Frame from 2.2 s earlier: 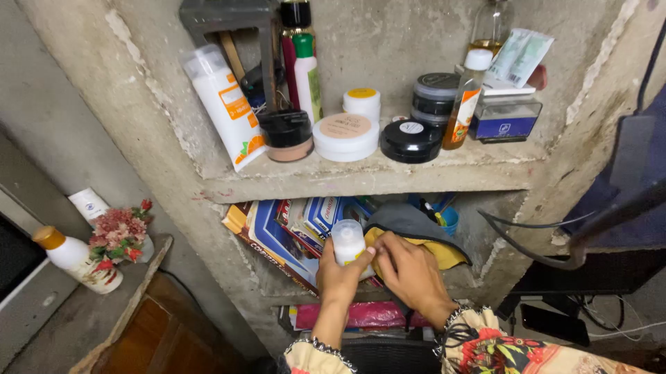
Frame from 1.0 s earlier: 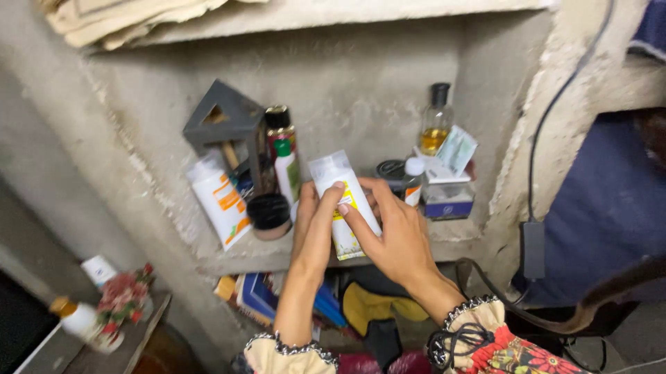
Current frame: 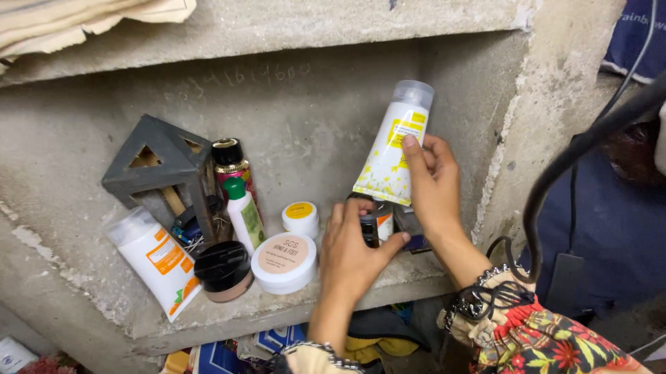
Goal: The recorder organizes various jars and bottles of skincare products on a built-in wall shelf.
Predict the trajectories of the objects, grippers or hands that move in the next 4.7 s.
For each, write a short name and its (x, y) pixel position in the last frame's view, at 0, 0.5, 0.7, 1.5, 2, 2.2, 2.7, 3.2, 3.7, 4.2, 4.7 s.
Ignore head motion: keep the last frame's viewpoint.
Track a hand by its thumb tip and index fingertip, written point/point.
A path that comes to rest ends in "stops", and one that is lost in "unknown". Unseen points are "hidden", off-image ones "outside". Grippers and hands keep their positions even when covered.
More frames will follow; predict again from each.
white tube with yellow label: (395, 145) (394, 153) (389, 150) (364, 170) (360, 180) (361, 179) (361, 180) (371, 175) (377, 196) stops
small bottle of amber oil with white cap: (383, 224) (344, 219) (316, 222) (319, 215) (322, 217) (318, 214) (319, 212) (315, 213) (314, 210) (341, 235) (436, 254)
left hand: (404, 237)/(368, 209) (334, 211)/(325, 205) (299, 215)/(294, 211) (321, 213)/(306, 201) (321, 212)/(311, 202) (324, 215)/(306, 203) (327, 216)/(307, 202) (326, 216)/(307, 204) (317, 212)/(301, 192) (306, 266)/(288, 232) (349, 312)/(325, 300)
right hand: (410, 143)/(409, 140) (410, 146)/(402, 155) (395, 149)/(407, 145) (358, 181)/(394, 163) (357, 186)/(391, 168) (361, 179)/(393, 160) (360, 174)/(385, 152) (374, 178)/(394, 145) (342, 206)/(337, 185) (346, 245)/(349, 223) (439, 259)/(455, 245)

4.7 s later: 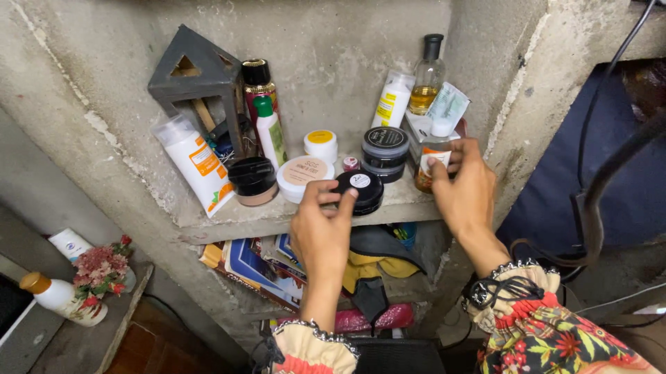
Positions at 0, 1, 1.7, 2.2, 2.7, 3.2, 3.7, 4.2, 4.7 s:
white tube with orange label: (195, 165) (195, 165) (189, 170) (175, 168) (225, 130) (336, 112) (359, 81) (355, 92) (354, 97)
left hand: (353, 193)/(333, 186) (345, 196)/(320, 185) (204, 196)/(167, 193) (184, 197)/(165, 200) (212, 178)/(189, 160) (323, 148)/(310, 129) (358, 110)/(330, 80) (359, 109)/(341, 102) (360, 107)/(344, 96)
right hand: (435, 159)/(450, 148) (433, 160)/(464, 138) (309, 169)/(315, 164) (291, 165)/(296, 158) (286, 161)/(296, 147) (340, 114)/(348, 86) (360, 67)/(388, 56) (350, 85)/(377, 70) (359, 88)/(378, 75)

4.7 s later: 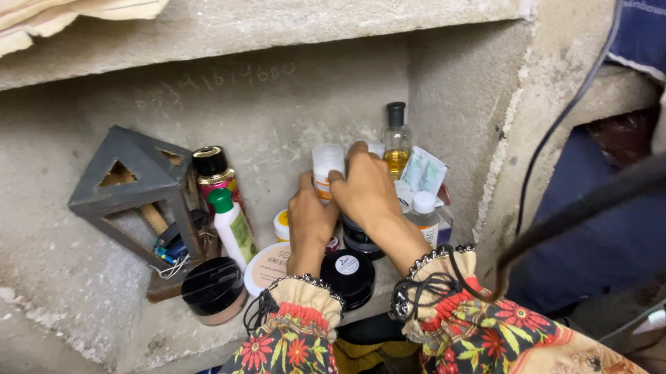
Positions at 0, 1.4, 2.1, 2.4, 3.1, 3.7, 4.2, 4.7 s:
white tube with orange label: (328, 171) (342, 189) stops
wide white jar with beige label: (267, 269) (267, 269) (296, 277) (295, 284) (274, 297) (284, 329) (274, 337) (259, 334)
black jar with white sticker: (347, 276) (347, 276) (347, 285) (350, 286) (331, 286) (283, 284) (270, 295) (262, 301)
dark jar with grey lid: (356, 228) (356, 228) (356, 228) (356, 228) (356, 228) (356, 228) (356, 228) (374, 230)
left hand: (338, 190)/(317, 177) (327, 234)/(317, 220) (304, 311)/(293, 297) (293, 325)/(278, 307) (289, 296)/(294, 297) (256, 315)/(247, 296) (245, 321)/(230, 299) (327, 260)/(321, 243)
right hand: (334, 174)/(354, 157) (374, 231)/(362, 220) (347, 328)/(377, 292) (348, 348)/(377, 284) (325, 345)/(358, 286) (278, 332)/(305, 271) (274, 323)/(295, 267) (359, 281)/(383, 243)

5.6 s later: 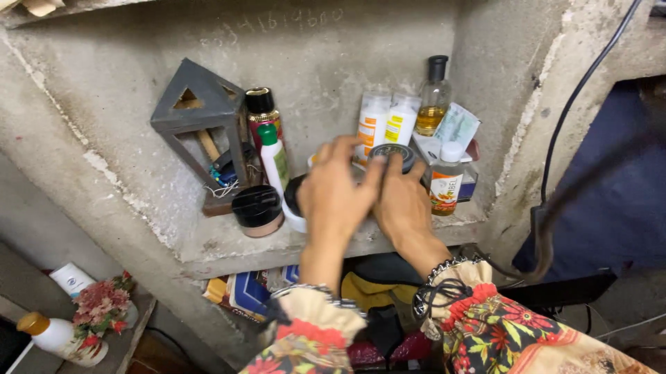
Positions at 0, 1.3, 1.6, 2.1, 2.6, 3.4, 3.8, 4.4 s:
wide white jar with beige label: (293, 216) hidden hidden (317, 218) (320, 221) (317, 222) (307, 221) (307, 221)
black jar with white sticker: (296, 193) (297, 206) (299, 206) (307, 204) (313, 207) (309, 209) (299, 211) (304, 203)
dark jar with grey lid: (391, 160) (299, 176) (301, 179) (303, 179) (307, 180) (299, 183) stops
dark jar with grey lid: (396, 192) (396, 192) (396, 192) (387, 187) (389, 199) (341, 159) (299, 160) (294, 158)
powder jar with black lid: (257, 210) (257, 210) (257, 210) (257, 210) (257, 210) (257, 210) (257, 210) (242, 213)
left hand: (372, 158)/(352, 141) (312, 196)/(271, 178) (318, 197)/(269, 179) (330, 211)/(271, 180) (330, 219)/(280, 191) (305, 204)/(265, 188) (293, 195)/(271, 184) (276, 207)/(225, 194)
right hand: (377, 183)/(397, 158) (303, 199)/(311, 171) (316, 192)/(329, 161) (375, 209)/(387, 181) (376, 216)/(394, 189) (333, 170)/(361, 152) (295, 174)/(319, 149) (286, 178)/(317, 136)

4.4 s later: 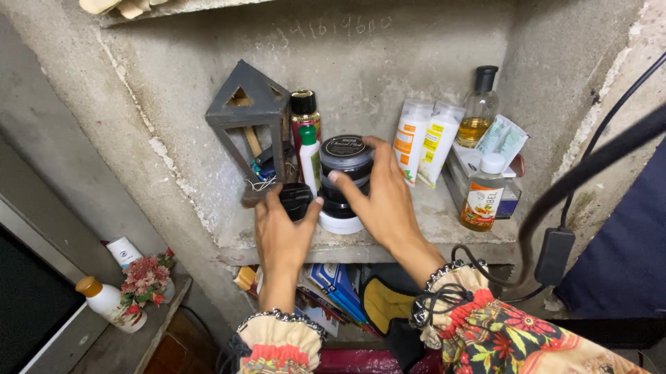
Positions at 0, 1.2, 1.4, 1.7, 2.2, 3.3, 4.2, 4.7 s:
dark jar with grey lid: (343, 184) (354, 184) (358, 179) stops
powder jar with black lid: (293, 203) (328, 131) (331, 129) (333, 128) (339, 127) (340, 123) (334, 130) (340, 128)
small white jar with yellow label: (371, 166) (371, 166) (371, 166) (371, 166) (371, 164) (392, 81) (337, 78) (337, 79)
left hand: (321, 202)/(276, 186) (349, 130)/(304, 108) (351, 130)/(304, 106) (368, 146)/(301, 108) (372, 148)/(316, 116) (372, 142)/(327, 118) stops
right hand: (336, 175)/(369, 138) (337, 184)/(372, 135) (372, 174)/(384, 134) (380, 167)/(384, 149) (374, 180)/(371, 150) (388, 84)/(420, 75) (330, 85)/(364, 60) (399, 70)/(401, 77)

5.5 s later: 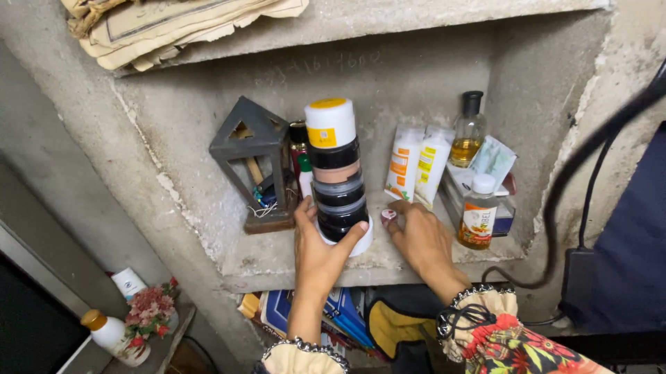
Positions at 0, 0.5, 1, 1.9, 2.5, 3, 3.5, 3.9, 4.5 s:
wide white jar with beige label: (352, 240) (352, 243) (344, 237) (344, 237) (344, 237) (341, 242) (360, 240) (383, 236) (404, 230)
black jar with white sticker: (342, 224) (347, 227) (342, 221) (342, 221) (342, 221) (340, 226) (359, 223) (382, 219) (406, 215)
dark jar with grey lid: (341, 209) (342, 208) (342, 202) (342, 202) (342, 202) (338, 208) (359, 206) (382, 203) (406, 198)
dark jar with grey lid: (339, 190) (340, 188) (341, 185) (341, 185) (341, 185) (336, 191) (358, 189) (381, 185) (407, 181)
powder jar with black lid: (335, 162) (337, 162) (339, 154) (333, 154) (333, 162) (332, 163) (355, 161) (381, 157) (408, 152)
small white jar with yellow label: (330, 123) (333, 122) (330, 112) (324, 113) (329, 123) (327, 125) (351, 122) (382, 119) (410, 114)
tiny pink pot: (389, 217) (394, 194) (373, 93) (329, 92) (329, 92) (327, 97) (353, 93) (384, 90) (416, 86)
left hand: (363, 225)/(305, 196) (353, 212)/(295, 183) (338, 125)/(285, 103) (329, 123)/(286, 92) (298, 233)/(282, 211) (331, 246)/(310, 230) (349, 243)/(331, 228) (370, 239)/(353, 224) (392, 235)/(373, 218)
right hand: (389, 222)/(392, 207) (391, 197)/(404, 194) (375, 98)/(385, 90) (348, 88)/(353, 57) (380, 210)/(391, 184) (355, 248)/(372, 213) (369, 247)/(385, 217) (390, 244)/(409, 216) (410, 238)/(433, 210)

